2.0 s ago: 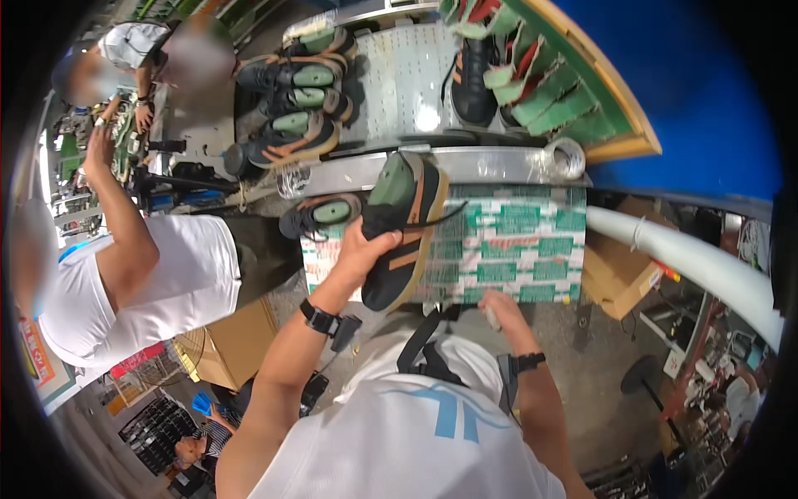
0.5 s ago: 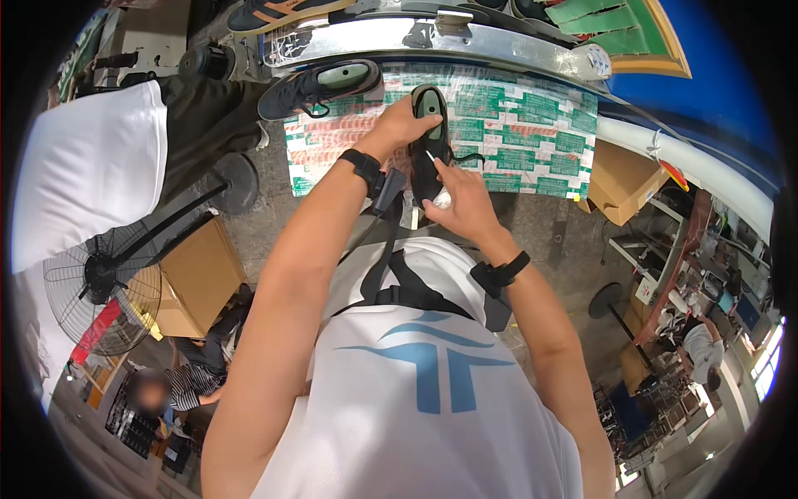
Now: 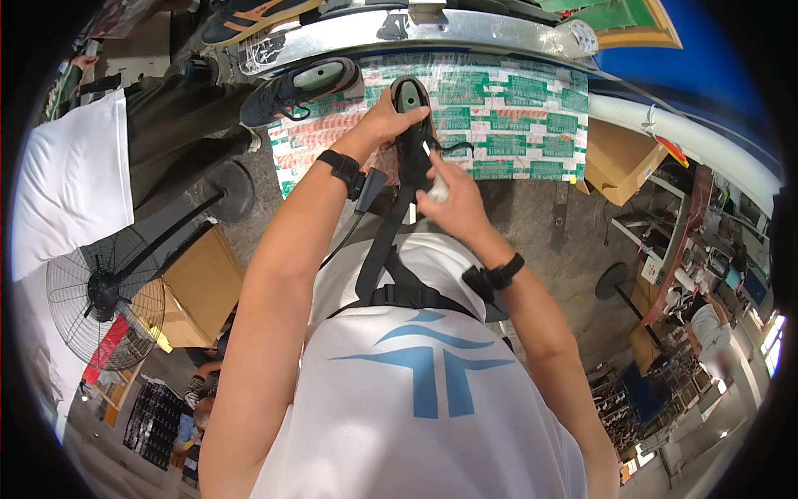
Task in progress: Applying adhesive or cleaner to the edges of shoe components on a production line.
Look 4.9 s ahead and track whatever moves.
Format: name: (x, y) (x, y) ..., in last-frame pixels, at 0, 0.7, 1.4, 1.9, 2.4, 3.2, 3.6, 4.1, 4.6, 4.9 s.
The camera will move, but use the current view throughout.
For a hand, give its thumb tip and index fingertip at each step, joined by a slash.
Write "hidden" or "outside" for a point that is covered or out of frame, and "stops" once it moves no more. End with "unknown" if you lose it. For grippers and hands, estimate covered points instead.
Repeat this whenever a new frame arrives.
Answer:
white-handled hook tool: (436, 182) (435, 200) (404, 197) (425, 195) (426, 195) (447, 197) (450, 207) (465, 178) (494, 188) (496, 190)
black sneaker with green last: (414, 131) (412, 138) (410, 132) (410, 137) (406, 135) (406, 137) (418, 143) (329, 133) stops
left hand: (427, 110)/(402, 93) (434, 113)/(408, 94) (427, 112)/(401, 90) (429, 112)/(402, 91) (426, 111)/(401, 93) (428, 114)/(394, 90) (447, 135)/(389, 103) (337, 142)/(326, 102) outside outside
right hand: (419, 199)/(430, 156) (425, 216)/(434, 165) (389, 215)/(392, 172) (414, 208)/(423, 161) (413, 214)/(422, 177) (439, 207)/(441, 163) (437, 215)/(451, 170) (451, 189)/(466, 154) (484, 191)/(498, 163) (484, 195)/(495, 164)

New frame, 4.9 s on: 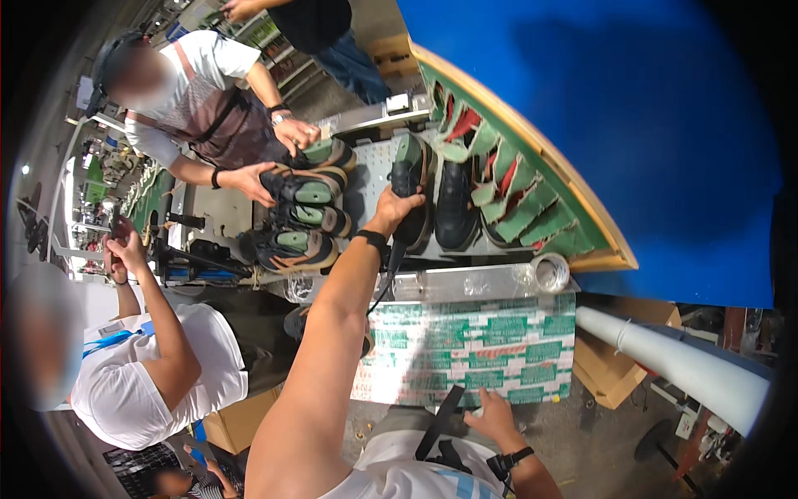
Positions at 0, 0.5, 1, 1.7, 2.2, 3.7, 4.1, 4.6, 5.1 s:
white-handled hook tool: (479, 410) (464, 393) (449, 376) (466, 396) (453, 406) (417, 406) (418, 398) (423, 414) (427, 429)
black sneaker with green last: (410, 187) (372, 317) (424, 363) (423, 362) (426, 373) (422, 358) (422, 361) (421, 361) (424, 371)
left hand: (424, 197)/(416, 188) (364, 334)/(371, 310) (424, 382)/(411, 351) (422, 366)/(412, 348) (417, 382)/(414, 376) (423, 345)/(412, 331) (421, 344)/(412, 337) (423, 342)/(404, 323) (426, 353)/(420, 343)
right hand: (466, 415)/(483, 387) (474, 399)/(489, 381) (440, 381)/(456, 366) (454, 401)/(467, 387) (443, 412)/(456, 392) (412, 410)/(419, 381) (407, 409)/(422, 383) (405, 424)/(420, 394) (420, 436)/(432, 406)

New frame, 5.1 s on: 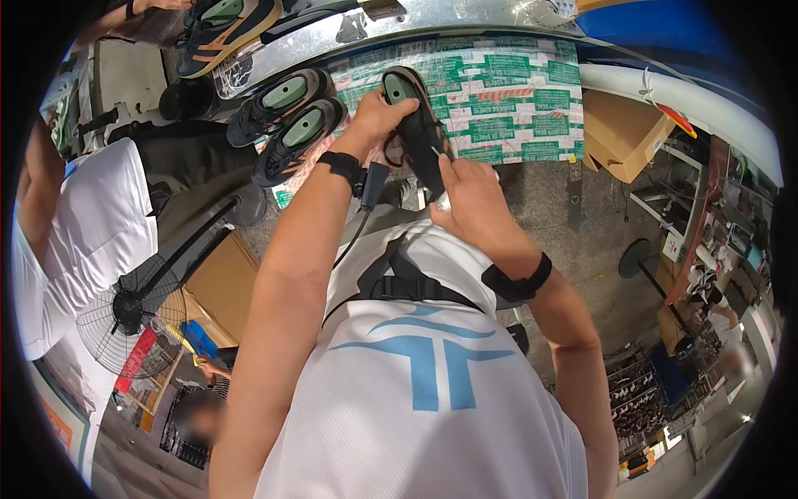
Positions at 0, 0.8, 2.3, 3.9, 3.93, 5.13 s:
white-handled hook tool: (444, 193) (486, 194) (433, 206) (482, 195) (479, 187) (486, 201)
black sneaker with green last: (415, 127) (424, 127) (422, 124) (428, 128) (426, 125) (257, 81)
left hand: (415, 102)/(401, 98) (420, 96)/(375, 84) (418, 99)/(386, 92) (435, 103)/(381, 86) (436, 103)/(381, 88) (265, 99)/(263, 61)
right hand: (437, 205)/(443, 159) (473, 205)/(485, 155) (426, 225)/(425, 182) (469, 208)/(466, 162) (468, 198)/(469, 153) (474, 186)/(476, 167)

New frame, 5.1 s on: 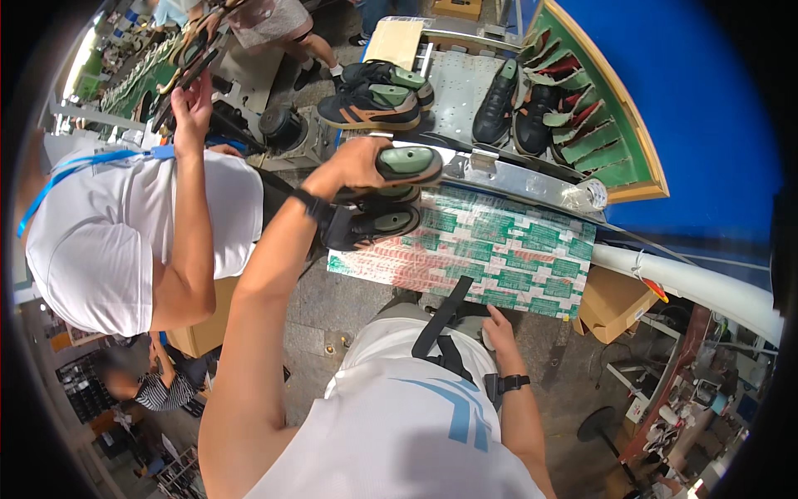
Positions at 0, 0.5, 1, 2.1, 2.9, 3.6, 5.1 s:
white-handled hook tool: (487, 334) (496, 333) (504, 332) (486, 321) (494, 295) (476, 296) (473, 310)
black sneaker with green last: (496, 105) (517, 101) (494, 91) (474, 255) (470, 255) (470, 250) (464, 254)
left hand: (378, 182)/(389, 152) (498, 137)/(480, 112) (486, 103)/(479, 97) (475, 258)/(453, 265) (472, 257)/(459, 265) (409, 269)/(403, 263) (481, 237)/(471, 219)
right hand: (483, 319)/(488, 306) (489, 322)/(497, 305) (497, 334)/(507, 318) (494, 303)/(491, 294) (477, 297)/(502, 274) (461, 305)/(482, 272) (472, 315)/(488, 277)

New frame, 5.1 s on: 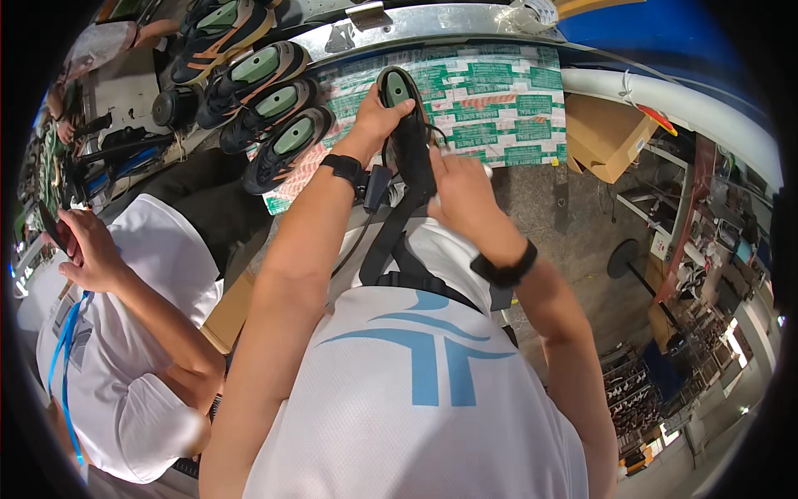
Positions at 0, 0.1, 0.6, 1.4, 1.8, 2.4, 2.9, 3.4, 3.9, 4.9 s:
white-handled hook tool: (435, 193) (471, 228) (423, 180) (439, 180) (488, 223) (478, 216) (470, 212) (479, 204) (514, 202) (432, 190)
black sneaker with green last: (407, 128) (407, 128) (404, 124) (407, 124) (408, 130) (300, 134) (267, 122) (281, 119) stops
black sneaker with green last: outside outside outside outside outside outside outside outside outside (432, 117)
left hand: (414, 103)/(396, 87) (413, 103)/(395, 88) (416, 102)/(385, 83) (414, 100)/(389, 86) (430, 117)/(394, 97) (318, 152)/(328, 91) (284, 142)/(275, 96) outside outside (373, 133)/(369, 124)
right hand: (437, 199)/(438, 149) (461, 237)/(464, 184) (417, 190)/(417, 141) (436, 187)/(430, 141) (469, 236)/(480, 192) (466, 225)/(483, 191) (456, 226)/(476, 190) (464, 214)/(482, 182) (500, 210)/(517, 182) (432, 184)/(448, 157)

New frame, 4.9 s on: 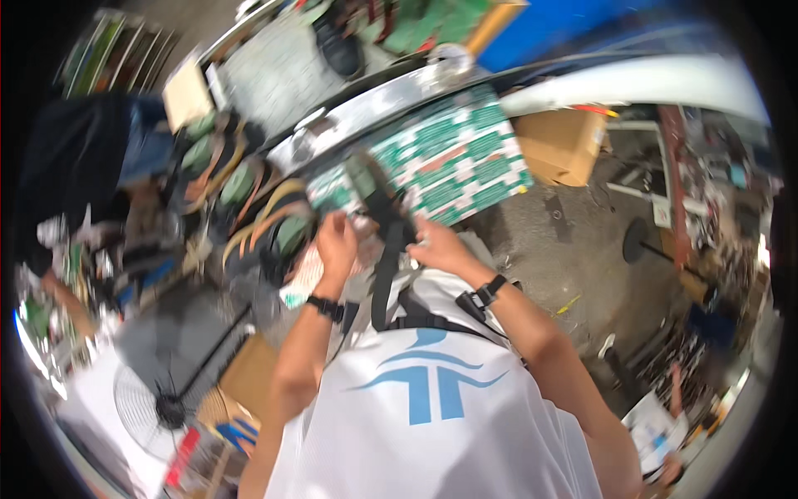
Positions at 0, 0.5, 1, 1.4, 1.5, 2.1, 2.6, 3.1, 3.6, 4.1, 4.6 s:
white-handled hook tool: (413, 256) (398, 239) (391, 243) (411, 226) (411, 230) (381, 279) (523, 235) (407, 259) (418, 282) (409, 243) (454, 280)
left hand: (348, 222)/(343, 216) (365, 216)/(359, 218) (365, 212)/(357, 211) (364, 184)/(366, 188) (364, 174)/(363, 175) (366, 178)/(345, 175) (369, 181)/(348, 172) (370, 180)/(339, 169) (361, 232)/(349, 202) (372, 180)/(336, 170) (375, 181)/(340, 169)
right hand: (410, 251)/(418, 221) (390, 249)/(381, 203) (390, 251)/(372, 212) (393, 211)/(388, 220) (391, 222)/(387, 222) (376, 293)/(366, 263) (488, 259)/(482, 225) (401, 271)/(391, 229) (412, 287)/(399, 246) (405, 251)/(393, 209) (448, 291)/(440, 246)

